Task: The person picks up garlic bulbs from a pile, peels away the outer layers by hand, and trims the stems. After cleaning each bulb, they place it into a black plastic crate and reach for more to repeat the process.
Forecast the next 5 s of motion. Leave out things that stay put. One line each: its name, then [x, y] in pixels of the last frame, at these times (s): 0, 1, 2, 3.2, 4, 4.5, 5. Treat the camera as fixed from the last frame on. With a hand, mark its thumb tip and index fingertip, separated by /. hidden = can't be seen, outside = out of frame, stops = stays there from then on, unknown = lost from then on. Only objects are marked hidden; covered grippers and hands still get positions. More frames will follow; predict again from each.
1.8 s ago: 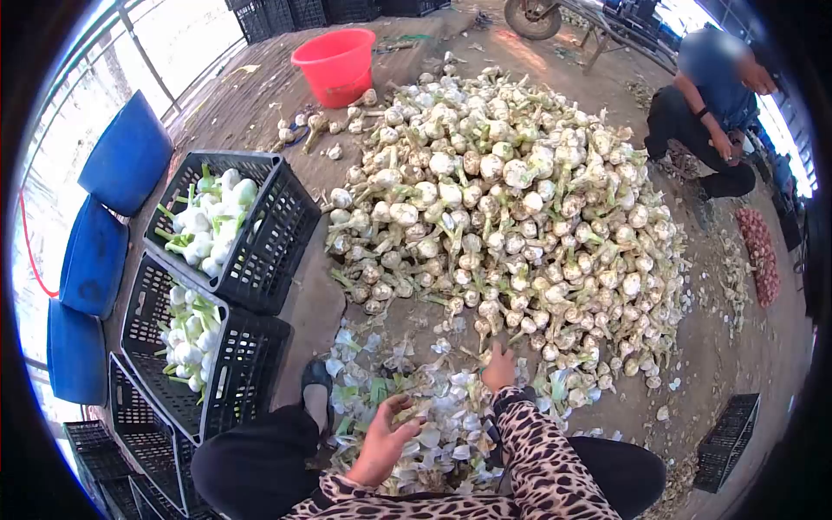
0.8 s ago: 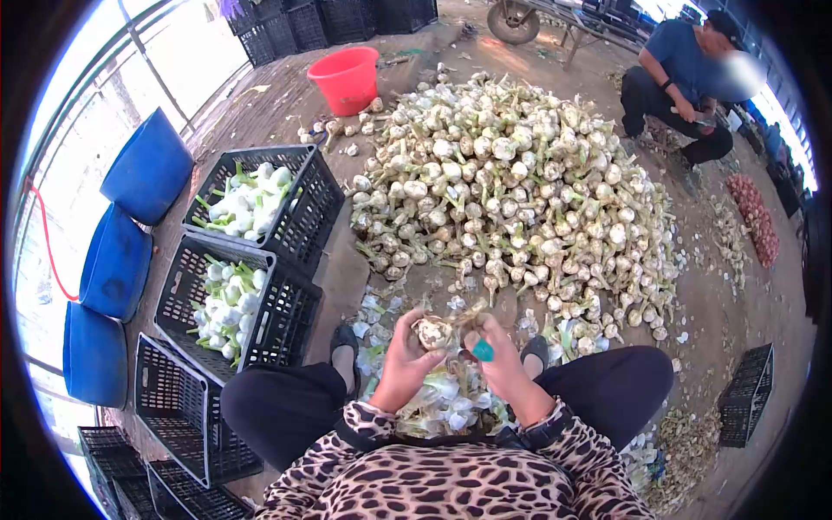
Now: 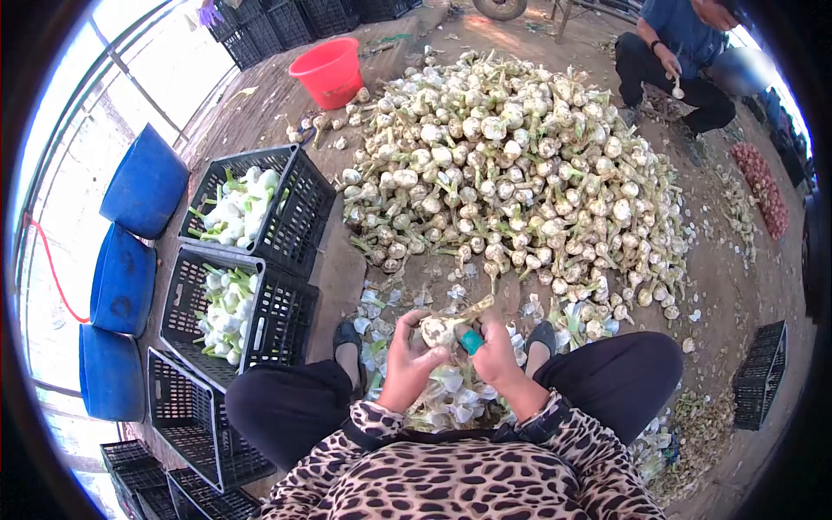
garlic bulb with stem: [438, 331] [448, 346] [426, 340] hidden hidden hidden hidden
garlic bulb with stem: [491, 269] [491, 269] [491, 269] [491, 269] [452, 287] [434, 333] [435, 331]
left hand: [448, 349]/[429, 316] [437, 348]/[452, 321] [433, 343]/[433, 329] [266, 316]/[286, 302] [409, 325]/[409, 312] [439, 352]/[429, 318] [450, 351]/[425, 313]
right hand: [457, 328]/[458, 319] [523, 284]/[522, 273] [456, 347]/[454, 334] [465, 359]/[461, 352] [467, 291]/[465, 291] [456, 334]/[456, 333] [448, 328]/[449, 332]

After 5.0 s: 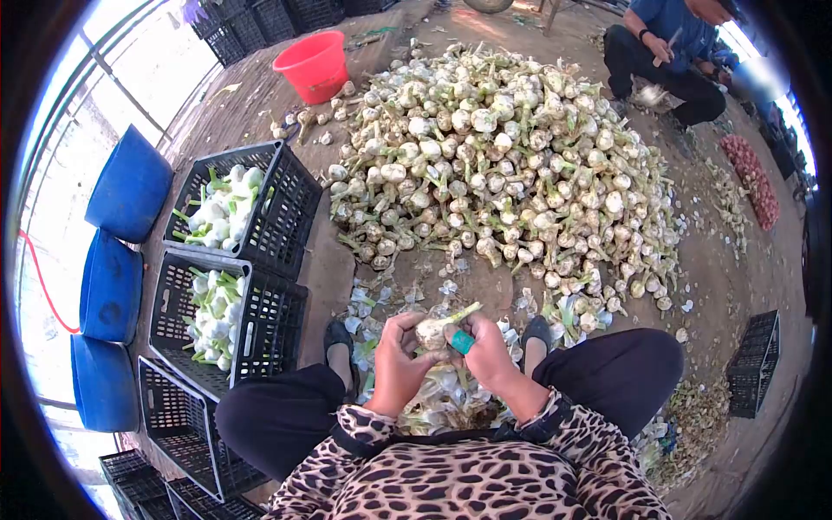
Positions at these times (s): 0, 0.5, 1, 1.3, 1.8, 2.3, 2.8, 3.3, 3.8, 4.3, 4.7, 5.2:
garlic bulb with stem: [432, 333] [431, 333] [436, 339] [439, 338] [417, 328] [427, 335] [428, 334] [441, 355] [423, 341] hidden hidden hidden
garlic bulb with stem: [486, 247] [486, 247] [486, 247] [486, 247] [486, 247] [486, 247] [486, 247] [486, 247] [486, 247] [486, 247] [468, 248] [411, 328]
left hand: [449, 353]/[421, 314] [410, 320]/[431, 325] [416, 331]/[436, 328] [433, 350]/[443, 320] [405, 331]/[415, 314] [418, 337]/[426, 327] [416, 333]/[425, 327] [442, 357]/[442, 341] [425, 360]/[408, 312] [328, 317]/[330, 309] [391, 314]/[390, 303] [415, 347]/[409, 312]
right hand: [446, 329]/[447, 333] [447, 331]/[446, 322] [452, 338]/[452, 328] [479, 304]/[488, 304] [444, 346]/[442, 331] [459, 344]/[445, 329] [452, 343]/[445, 333] [469, 332]/[469, 319] [445, 340]/[444, 329] [463, 324]/[459, 317] [468, 269]/[473, 270] [452, 324]/[455, 301]

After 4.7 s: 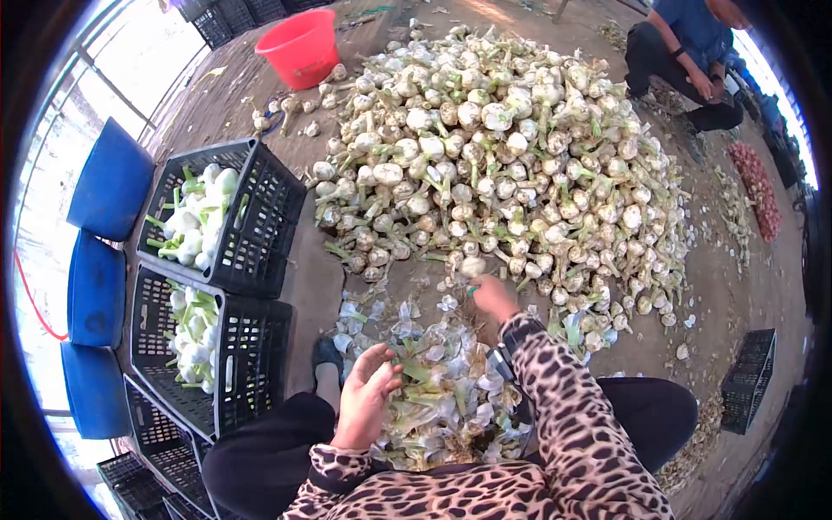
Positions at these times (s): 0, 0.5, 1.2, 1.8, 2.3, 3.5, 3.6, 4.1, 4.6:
garlic bulb with stem: [473, 266] [412, 415] [435, 410] [438, 423] [420, 425] stops
left hand: [386, 367]/[384, 348] [417, 421]/[409, 372] [427, 408]/[419, 374] [422, 409]/[433, 377] [400, 416]/[411, 381] [399, 403]/[410, 381] [402, 403]/[407, 378] [404, 403]/[410, 379] [411, 404]/[409, 382]
right hand: [471, 289]/[477, 289] [461, 399]/[465, 367] [451, 394]/[450, 382] [462, 398]/[459, 386] [480, 379]/[477, 360] [452, 413]/[443, 398] stops

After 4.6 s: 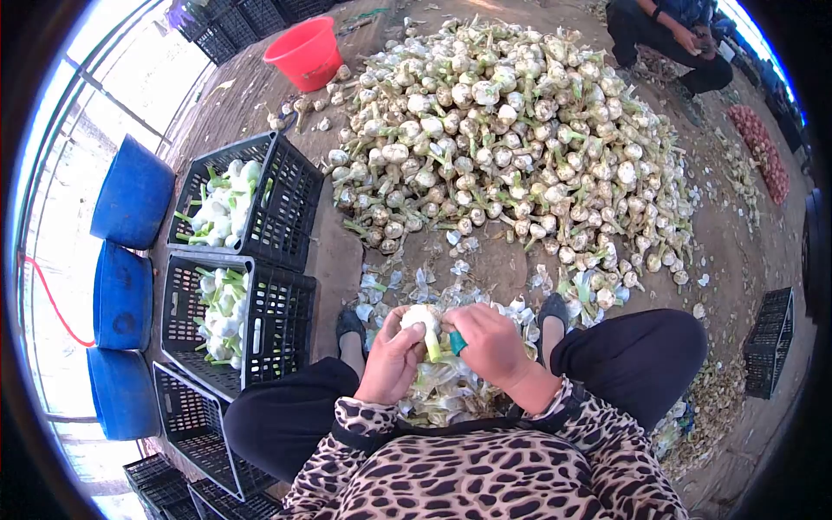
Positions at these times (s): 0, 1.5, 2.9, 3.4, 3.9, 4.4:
garlic bulb with stem: hidden [543, 218] [438, 319] [440, 322] stops
left hand: [419, 325]/[418, 309] [387, 297]/[387, 286] [448, 342]/[427, 305] [450, 340]/[431, 308] [420, 313]/[442, 312] [433, 323]/[447, 306]
right hand: [461, 331]/[452, 320] [534, 240]/[537, 221] [450, 313]/[447, 318] [453, 315]/[450, 318] [453, 321]/[457, 317] [491, 300]/[487, 293]

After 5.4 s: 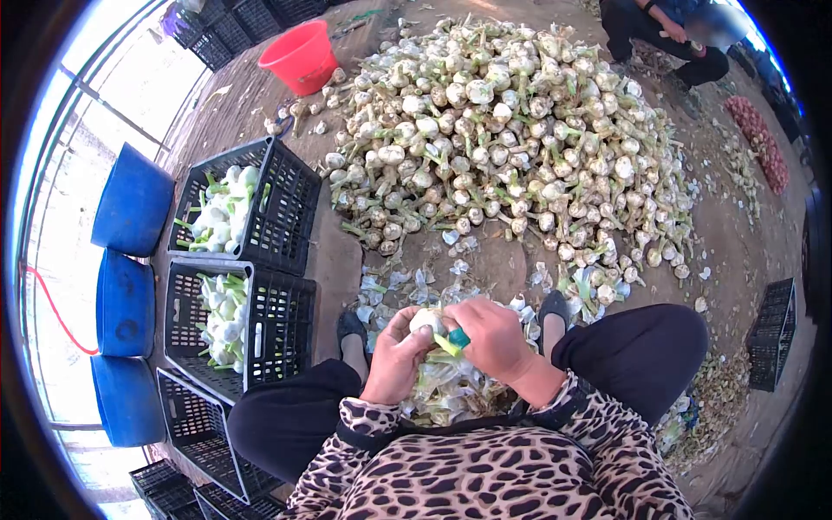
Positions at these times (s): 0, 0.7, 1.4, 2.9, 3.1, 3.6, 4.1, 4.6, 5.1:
garlic bulb with stem: [426, 325] [299, 301] hidden hidden hidden hidden hidden hidden hidden
garlic bulb with stem: hidden hidden [518, 207] [435, 312] [434, 322] [436, 328] [403, 315] [418, 322] [446, 343]
left hand: [429, 331]/[426, 313] [282, 316]/[298, 295] [388, 298]/[391, 290] [436, 325]/[423, 299] [409, 310]/[435, 306] [420, 326]/[439, 306] [387, 312]/[404, 297] [412, 318]/[420, 303] [449, 367]/[437, 317]
right hand: [462, 330]/[452, 316] [470, 351]/[462, 348] [516, 232]/[511, 214] [453, 313]/[451, 310] [453, 322]/[446, 312] [472, 324]/[456, 312] [482, 346]/[478, 336] [456, 332]/[445, 315] [491, 316]/[484, 306]

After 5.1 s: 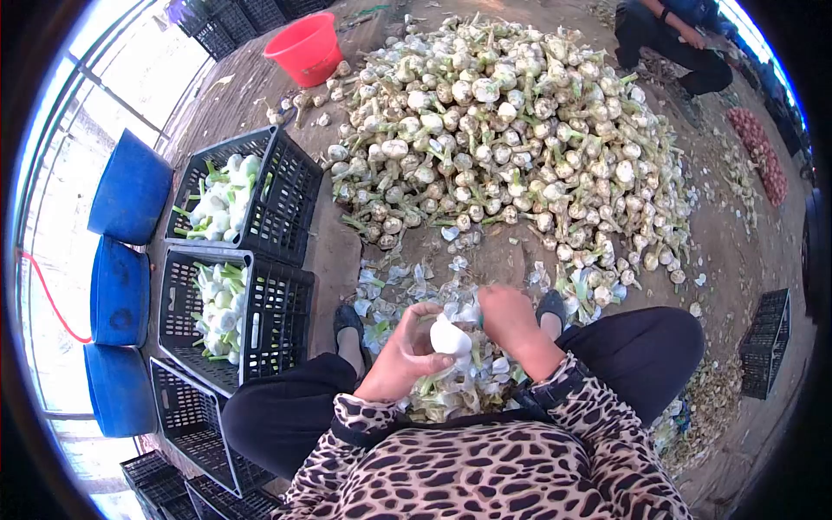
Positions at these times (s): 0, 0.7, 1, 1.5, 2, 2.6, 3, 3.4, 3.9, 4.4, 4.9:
garlic bulb with stem: [447, 337] [431, 329] [413, 327] hidden hidden hidden hidden hidden hidden hidden hidden
garlic bulb with stem: hidden hidden hidden hidden [508, 207] [414, 277] [445, 312] [445, 307] [441, 309] [449, 317] [423, 310]
left hand: [453, 361]/[440, 311] [420, 349]/[405, 293] [415, 348]/[393, 294] [311, 304]/[335, 292] [404, 288]/[406, 280] [402, 286]/[410, 271] [448, 337]/[436, 294] [450, 330]/[432, 292] [412, 295]/[442, 294] [426, 324]/[441, 294] [415, 310]/[420, 292]
right hand: [491, 312]/[485, 302] [442, 307]/[444, 301] [441, 299]/[440, 299] [442, 355]/[428, 351] [513, 221]/[507, 204] [432, 275]/[420, 262] [460, 300]/[455, 302] [460, 301]/[454, 301] [460, 308]/[454, 296] [514, 263]/[506, 253] [460, 316]/[448, 296]

